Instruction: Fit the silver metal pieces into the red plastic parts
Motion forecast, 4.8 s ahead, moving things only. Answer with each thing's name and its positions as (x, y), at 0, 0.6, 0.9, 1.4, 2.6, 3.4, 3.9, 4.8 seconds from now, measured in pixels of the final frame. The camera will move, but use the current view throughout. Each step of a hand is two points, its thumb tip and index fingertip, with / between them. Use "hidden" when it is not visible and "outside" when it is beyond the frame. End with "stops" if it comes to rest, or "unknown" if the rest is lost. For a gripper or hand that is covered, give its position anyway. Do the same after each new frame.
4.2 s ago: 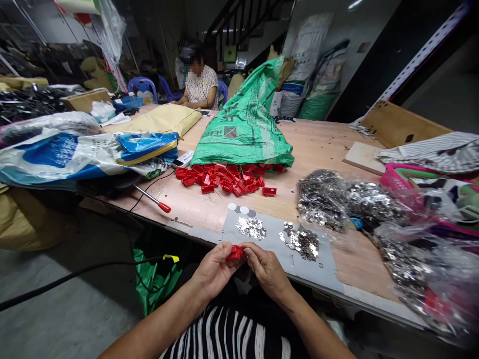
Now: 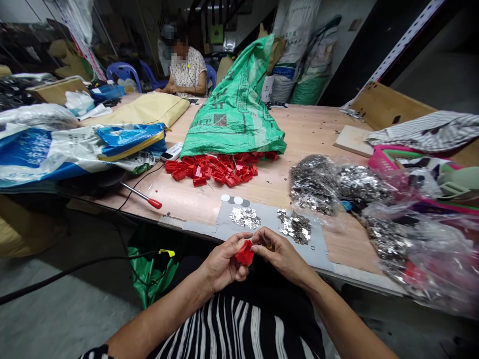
red plastic part: (245, 254) (247, 269) (245, 274) (227, 241) (234, 250) (222, 254) (221, 258) (225, 244)
small yellow-handled screwdriver: (263, 240) (264, 264) (262, 280) (293, 307) (295, 313) (290, 302) (277, 284) (253, 248)
left hand: (245, 239)/(251, 236) (243, 252)/(249, 253) (248, 286)/(249, 270) (228, 243)/(223, 232) (234, 248)/(229, 240) (232, 254)/(229, 247) (234, 262)/(230, 251) (232, 250)/(231, 234)
right hand: (252, 245)/(257, 245) (252, 267)/(259, 266) (248, 282)/(254, 279) (280, 300)/(281, 304) (281, 308)/(280, 311) (276, 302)/(274, 301) unknown

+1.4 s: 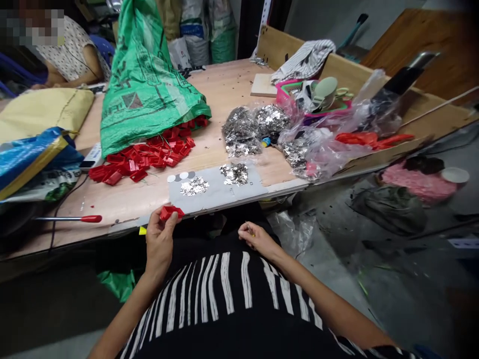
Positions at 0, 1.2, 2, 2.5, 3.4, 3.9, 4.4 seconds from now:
red plastic part: (171, 212) (175, 215) (174, 222) (177, 225) (176, 214) (182, 214) (184, 213)
small yellow-handled screwdriver: (249, 231) (253, 234) (249, 230) (235, 223) (202, 207) stops
left hand: (174, 213)/(170, 208) (177, 214)/(174, 210) (181, 219)/(179, 216) (185, 225)/(182, 219) (181, 217)/(178, 206) (187, 217)/(183, 206) (178, 212)/(181, 213)

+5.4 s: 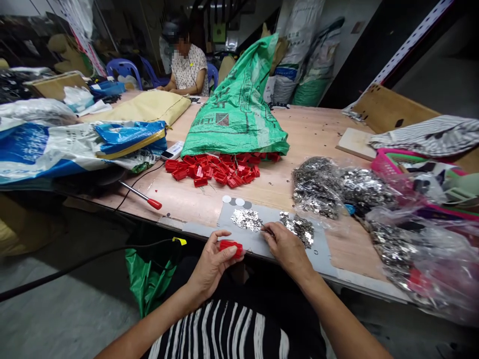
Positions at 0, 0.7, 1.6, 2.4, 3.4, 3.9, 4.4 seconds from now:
red plastic part: (231, 248) (231, 244) (238, 243) (231, 234) (237, 236) (240, 236) (233, 232)
small yellow-handled screwdriver: (265, 230) (261, 230) (254, 249) (244, 240) (251, 245) (257, 240) (245, 241)
left hand: (236, 246)/(229, 236) (241, 250)/(238, 236) (247, 249)/(249, 228) (237, 241)/(241, 225) (242, 244)/(245, 224) (247, 250)/(244, 227) (238, 240)/(243, 226)
right hand: (264, 231)/(262, 232) (257, 231)/(255, 232) (248, 254)/(248, 255) (247, 240)/(241, 239) (248, 248)/(242, 248) (249, 242)/(250, 241) (250, 243)/(242, 240)

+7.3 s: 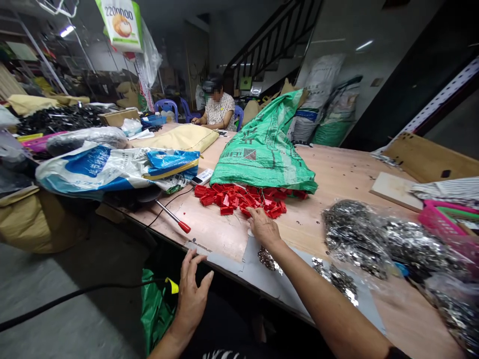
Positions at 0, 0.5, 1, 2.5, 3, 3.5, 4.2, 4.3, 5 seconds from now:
red plastic part: (246, 210) (250, 251) (269, 293) (275, 305) (274, 306) (277, 308) (294, 287) (292, 288) (286, 294)
small yellow-handled screwdriver: hidden hidden hidden hidden (317, 267) (320, 270) (325, 276) (325, 277) (313, 292)
left hand: (207, 271)/(206, 258) (246, 270)/(238, 250) (277, 296)/(269, 278) (280, 310)/(273, 281) (279, 311)/(274, 283) (282, 314)/(276, 285) (305, 290)/(294, 272) (303, 293)/(292, 272) (292, 303)/(283, 277)
right hand: (250, 220)/(247, 210) (258, 256)/(255, 258) (327, 279)/(326, 278) (313, 275)/(310, 275) (316, 272)/(314, 274) (313, 274)/(303, 268) (318, 273)/(316, 273) (318, 276)/(316, 276) (309, 293)/(305, 293)

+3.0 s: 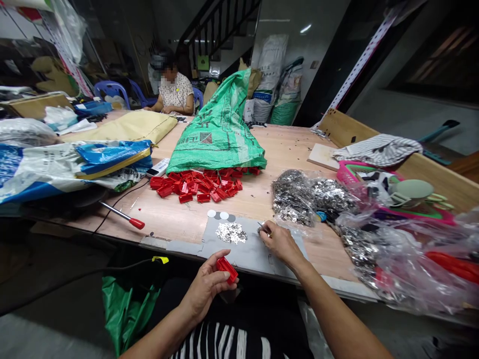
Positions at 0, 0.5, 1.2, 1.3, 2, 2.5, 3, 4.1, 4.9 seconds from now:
red plastic part: (227, 269) (228, 270) (241, 249) (239, 251) (234, 257) (233, 267) (233, 271) (235, 277) (232, 266)
small yellow-handled screwdriver: (264, 228) (266, 230) (268, 233) (268, 235) (255, 249) (246, 256) (246, 261) (250, 260) (251, 259)
left hand: (230, 272)/(229, 250) (232, 274)/(230, 252) (248, 249)/(244, 237) (246, 252)/(241, 238) (238, 263)/(233, 244) (229, 263)/(238, 256) (229, 263)/(239, 262) (232, 268)/(242, 251) (239, 274)/(242, 256)
right hand: (264, 232)/(262, 234) (261, 235)/(255, 232) (263, 233)/(262, 233) (262, 235)/(262, 236) (252, 250)/(250, 252) (246, 257)/(240, 258) (245, 261)/(238, 263) (241, 264)/(245, 266) (243, 260)/(246, 262)

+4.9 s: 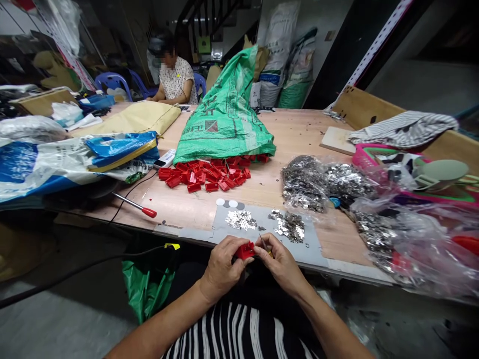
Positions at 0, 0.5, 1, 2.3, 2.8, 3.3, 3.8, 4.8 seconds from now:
red plastic part: (245, 251) (247, 260) (233, 242) (228, 231) (231, 233) (234, 230) (237, 234) (233, 233)
small yellow-handled screwdriver: (263, 244) (263, 250) (260, 233) (245, 229) (243, 239) (244, 241) (250, 239) (244, 240)
left hand: (251, 258)/(254, 242) (252, 271)/(255, 254) (236, 248)/(233, 236) (230, 232)/(226, 218) (234, 235)/(233, 220) (239, 235)/(237, 220) (241, 236)/(241, 222) (239, 241)/(243, 224)
right hand: (255, 245)/(258, 248) (254, 257)/(257, 252) (249, 237)/(248, 233) (240, 230)/(238, 233) (243, 242)/(237, 240) (245, 242)/(236, 239) (246, 242)/(241, 239) (249, 241)/(241, 242)

